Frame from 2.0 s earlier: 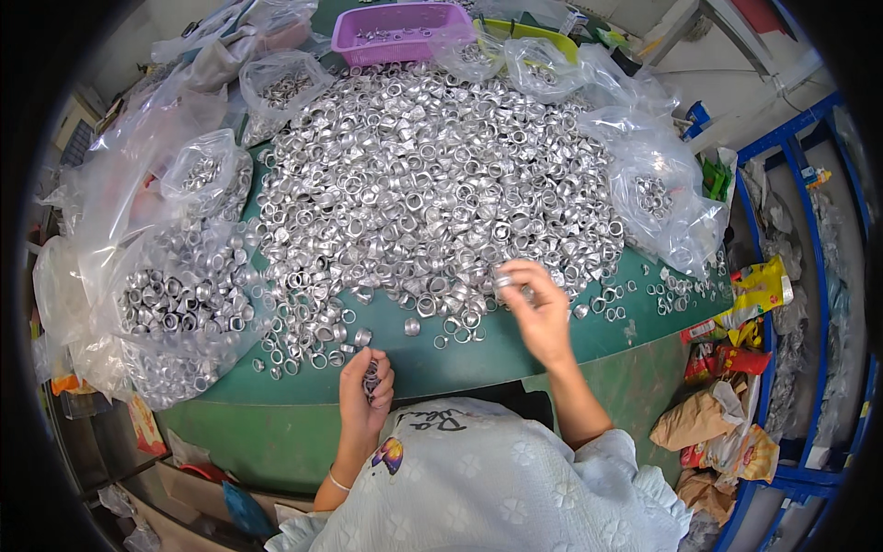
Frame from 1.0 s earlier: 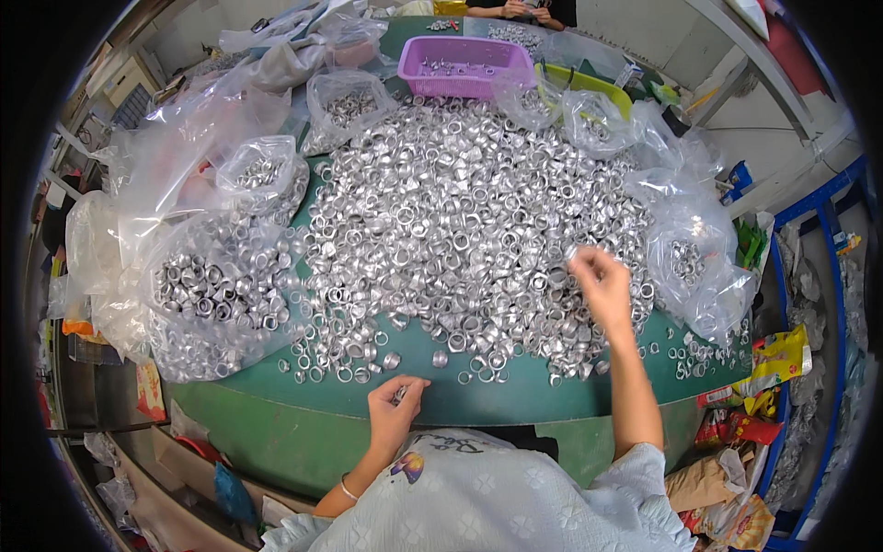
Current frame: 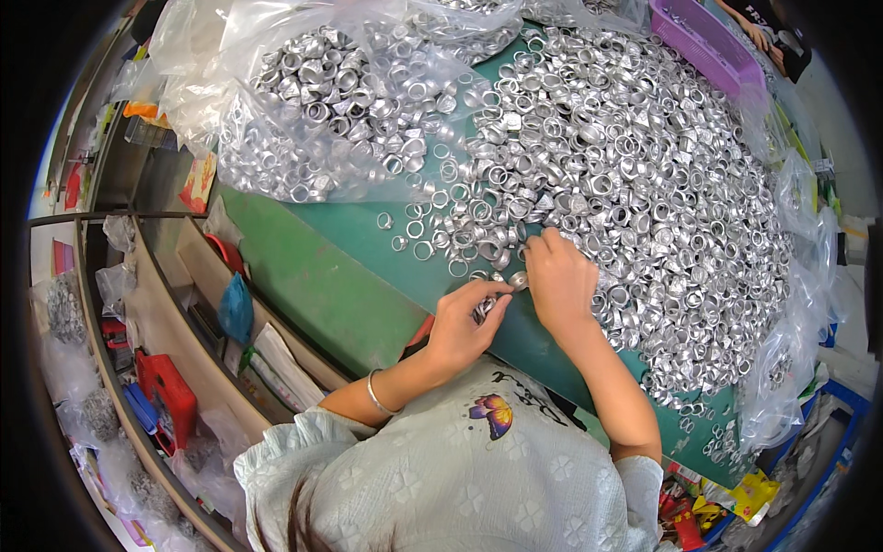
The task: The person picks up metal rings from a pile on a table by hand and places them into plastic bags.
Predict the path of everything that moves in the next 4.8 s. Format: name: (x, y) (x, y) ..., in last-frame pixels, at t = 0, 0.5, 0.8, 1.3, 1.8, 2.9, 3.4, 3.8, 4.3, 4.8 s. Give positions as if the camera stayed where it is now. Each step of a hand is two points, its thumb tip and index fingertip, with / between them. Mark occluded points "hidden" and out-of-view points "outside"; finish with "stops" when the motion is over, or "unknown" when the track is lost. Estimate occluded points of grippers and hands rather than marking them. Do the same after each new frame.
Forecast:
handful of silver rings: (484, 308) (498, 324) (499, 330) (500, 334) (503, 329) (473, 320) (497, 349) (507, 357) (513, 373) (510, 369)
silver metal ring: hidden (538, 314) (542, 324) (543, 333) (549, 326) (535, 307) (575, 326) (544, 342) (548, 351) (568, 359)
left hand: (505, 301)/(506, 285) (529, 333)/(534, 303) (532, 343)/(536, 314) (529, 344)/(533, 334) (535, 333)/(539, 324) (472, 278)/(503, 287) (504, 323)/(534, 297) (525, 376)/(549, 332) (535, 392)/(558, 342) (535, 387)/(546, 358)
right hand: (534, 257)/(539, 253) (543, 315)/(547, 304) (544, 325)/(549, 313) (546, 350)/(558, 328) (554, 339)/(564, 321) (546, 320)/(542, 309) (566, 342)/(570, 327) (541, 368)/(547, 346) (536, 365)/(546, 354) (549, 365)/(566, 353)

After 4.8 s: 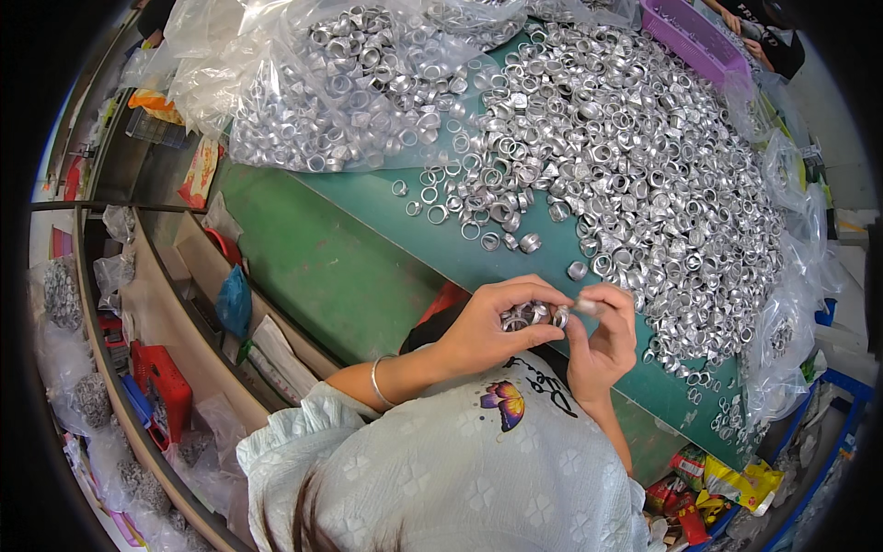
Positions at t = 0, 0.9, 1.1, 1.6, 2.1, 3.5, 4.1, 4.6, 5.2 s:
handful of silver rings: (530, 317) (505, 284) (512, 234) (537, 150) outside hidden hidden hidden hidden
silver metal ring: (585, 306) (591, 293) (593, 287) (614, 284) (614, 289) (637, 292) (760, 177) hidden hidden
silver metal ring: (578, 270) (578, 270) (578, 270) (578, 270) (578, 270) (578, 270) (578, 270) (578, 270) (536, 245)
left hand: (555, 335)/(564, 306) (532, 256)/(548, 249) (523, 200)/(542, 213) (542, 124)/(556, 129) outside (581, 142)/(594, 131) (472, 229)/(473, 204) (476, 227)/(471, 198) (437, 224)/(435, 197)
right hand: (567, 315)/(584, 299) (604, 300)/(589, 284) (604, 292)/(592, 275) (623, 286)/(609, 274) (622, 287)/(609, 281) (637, 299)/(637, 282) (758, 174)/(752, 167) (724, 172)/(725, 162) (534, 258)/(540, 240)

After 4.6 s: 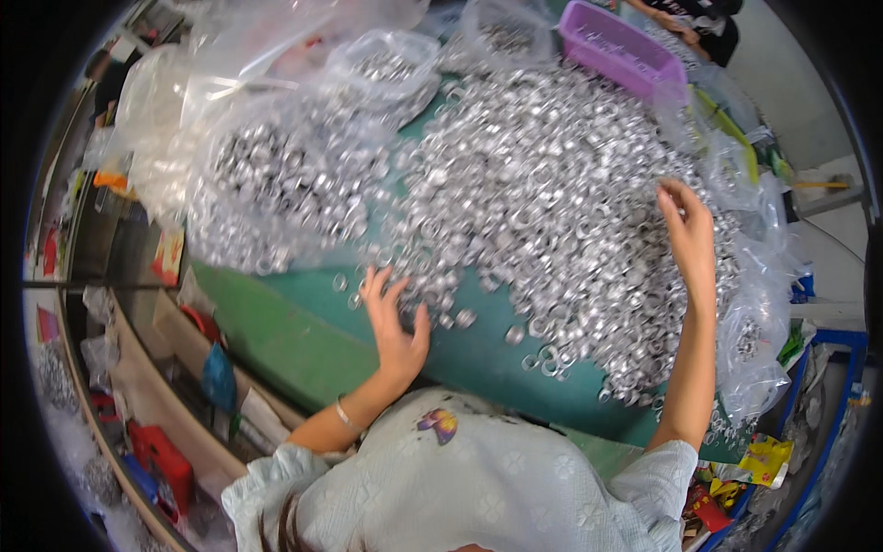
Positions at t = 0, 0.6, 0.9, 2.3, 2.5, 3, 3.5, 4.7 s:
silver metal ring: (515, 334) (477, 312) (502, 318) (533, 302) (576, 317) (601, 319) (624, 320) (552, 349)
handful of silver rings: hidden hidden hidden hidden hidden (457, 274) (472, 300) (493, 354)
left hand: (415, 307)/(405, 283) (378, 312)/(370, 291) (434, 333)/(431, 310) (451, 294)/(445, 275) (452, 299)/(449, 284) (454, 286)/(451, 273) (466, 271)/(476, 285) (507, 335)/(527, 347)
right hand: (659, 199)/(660, 186) (475, 326)/(477, 310) (495, 331)/(501, 317) (529, 301)/(537, 308) (575, 295)/(570, 296) (522, 277)/(540, 269) (647, 315)/(630, 295) (554, 360)/(549, 350)

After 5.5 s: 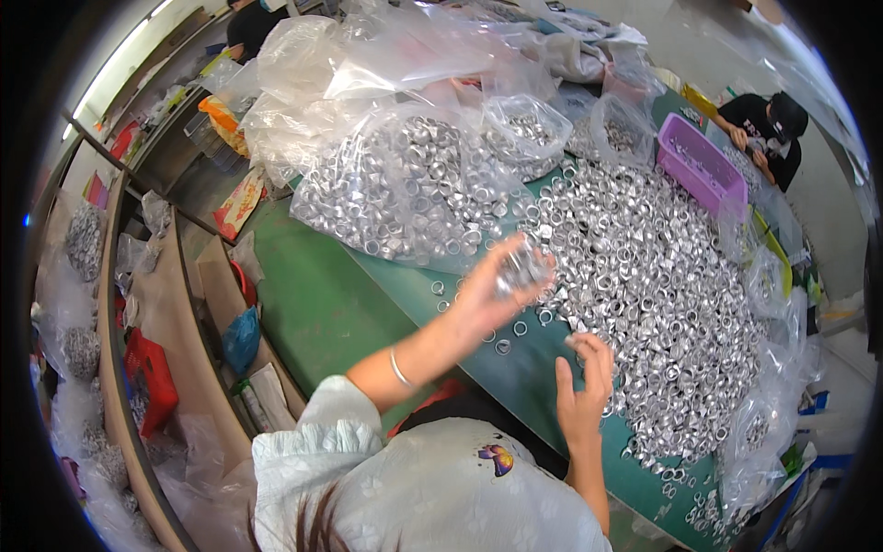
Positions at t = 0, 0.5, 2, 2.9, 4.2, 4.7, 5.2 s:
handful of silver rings: (521, 268) (413, 134) hidden hidden hidden hidden hidden
few silver rings: hidden hidden (638, 375) (642, 366) (644, 396) (618, 393) (631, 409)
left hand: (516, 237)/(521, 236) (418, 126)/(409, 112) (565, 328)/(578, 311) (563, 335)/(578, 311) (595, 361)/(605, 358) (601, 367)/(609, 363) (621, 364)/(625, 353)
right hand: (561, 362)/(574, 344) (544, 367)/(547, 358) (641, 373)/(643, 352) (642, 365)/(644, 355) (655, 385)/(653, 379) (609, 387)/(621, 382) (673, 391)/(659, 381)

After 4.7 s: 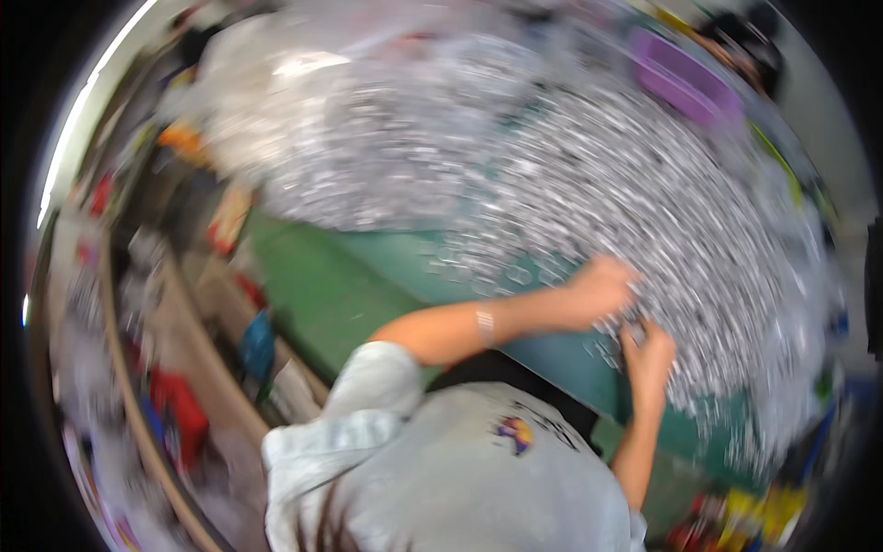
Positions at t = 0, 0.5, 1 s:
few silver rings: (636, 333) (652, 349) (668, 367)
left hand: (615, 306)/(622, 300) (636, 300)/(639, 288) (585, 306)/(586, 318)
right hand: (626, 326)/(637, 320) (694, 325)/(678, 316) (691, 343)/(671, 350)

